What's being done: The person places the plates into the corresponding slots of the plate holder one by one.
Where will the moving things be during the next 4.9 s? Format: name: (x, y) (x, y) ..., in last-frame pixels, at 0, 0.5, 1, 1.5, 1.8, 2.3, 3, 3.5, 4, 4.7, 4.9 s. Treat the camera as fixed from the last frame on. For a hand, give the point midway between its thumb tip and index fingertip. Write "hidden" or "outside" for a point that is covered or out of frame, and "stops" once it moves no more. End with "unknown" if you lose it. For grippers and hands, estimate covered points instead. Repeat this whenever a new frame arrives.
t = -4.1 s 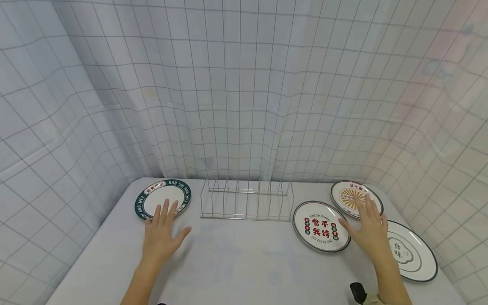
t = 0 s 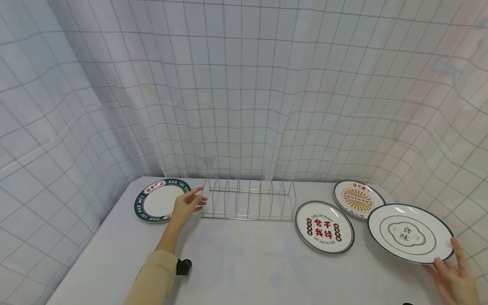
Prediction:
white plate with black floral outline: (410, 234) (348, 191) (282, 172) (244, 174) (233, 175) (225, 176) (224, 180) (223, 184) stops
right hand: (433, 247) (366, 198) (294, 174) (250, 170) (234, 171) (218, 174) (208, 185) (206, 192) (211, 189) (306, 182) (328, 192)

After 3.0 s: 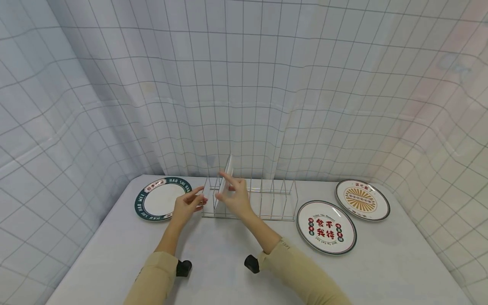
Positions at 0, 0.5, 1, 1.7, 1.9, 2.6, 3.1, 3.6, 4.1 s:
right hand: (209, 184) (207, 191) (212, 188) (309, 181) (331, 192) (353, 224) (339, 234) (339, 230) (346, 226)

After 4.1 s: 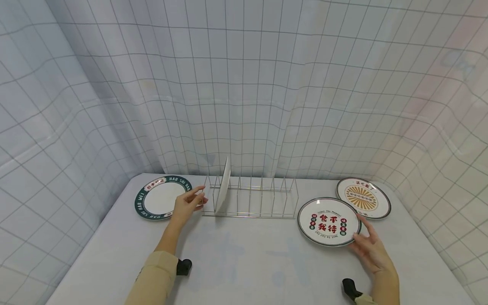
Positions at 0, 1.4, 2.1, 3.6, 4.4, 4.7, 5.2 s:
white plate with red characters: (329, 222) (267, 171) (241, 174) (235, 186) stops
right hand: (347, 225) (278, 169) (241, 171) (232, 181) (349, 180) (374, 201) (382, 210)

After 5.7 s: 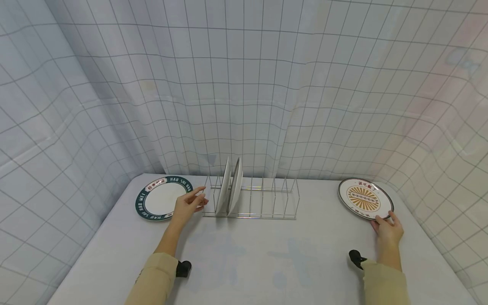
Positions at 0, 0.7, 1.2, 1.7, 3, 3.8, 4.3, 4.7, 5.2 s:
white plate with orange sunburst: (366, 199) (364, 202) (364, 204) (364, 204) (327, 169) (264, 174) (253, 177) (248, 181) (246, 185)
right hand: (375, 214) (373, 217) (373, 218) (372, 215) (340, 175) (271, 173) (252, 175) (243, 180) (238, 185)

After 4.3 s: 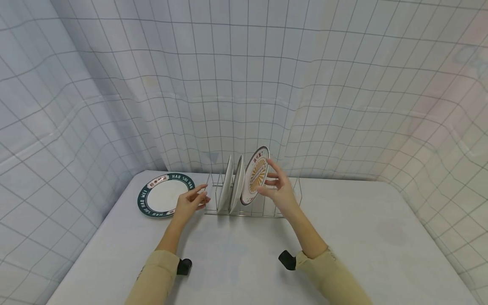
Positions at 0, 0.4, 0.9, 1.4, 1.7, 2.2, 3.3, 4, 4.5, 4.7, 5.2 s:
white plate with orange sunburst: (255, 175) (250, 180) (249, 183) stops
left hand: (199, 188) (199, 188) (198, 189) (199, 189) (199, 188) (165, 189) (119, 204) (132, 202) (137, 205) (138, 207) (142, 213)
right hand: (254, 173) (245, 178) (240, 183) (241, 186) (242, 186) (239, 188) (185, 199) (187, 196) (186, 197) (184, 198) (183, 204)

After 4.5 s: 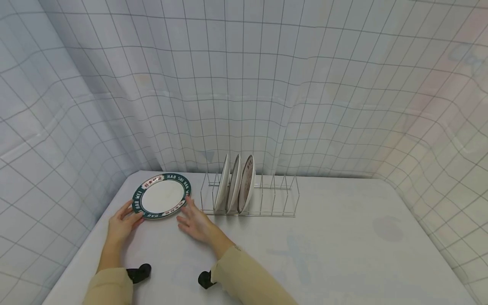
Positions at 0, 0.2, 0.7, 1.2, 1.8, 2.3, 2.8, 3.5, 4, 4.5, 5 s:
green-rimmed plate: (162, 196) (162, 197) (163, 202) (162, 205) (162, 204) (165, 196) (176, 186) (255, 132) (292, 154) (276, 171) (264, 175)
left hand: (131, 207) (132, 209) (136, 215) (131, 214) (132, 217) (134, 209) (147, 201) (178, 191) (192, 189) (195, 187) (196, 187)
right hand: (181, 197) (180, 199) (179, 205) (178, 209) (176, 209) (179, 198) (186, 187) (265, 148) (299, 164) (279, 176) (259, 180)

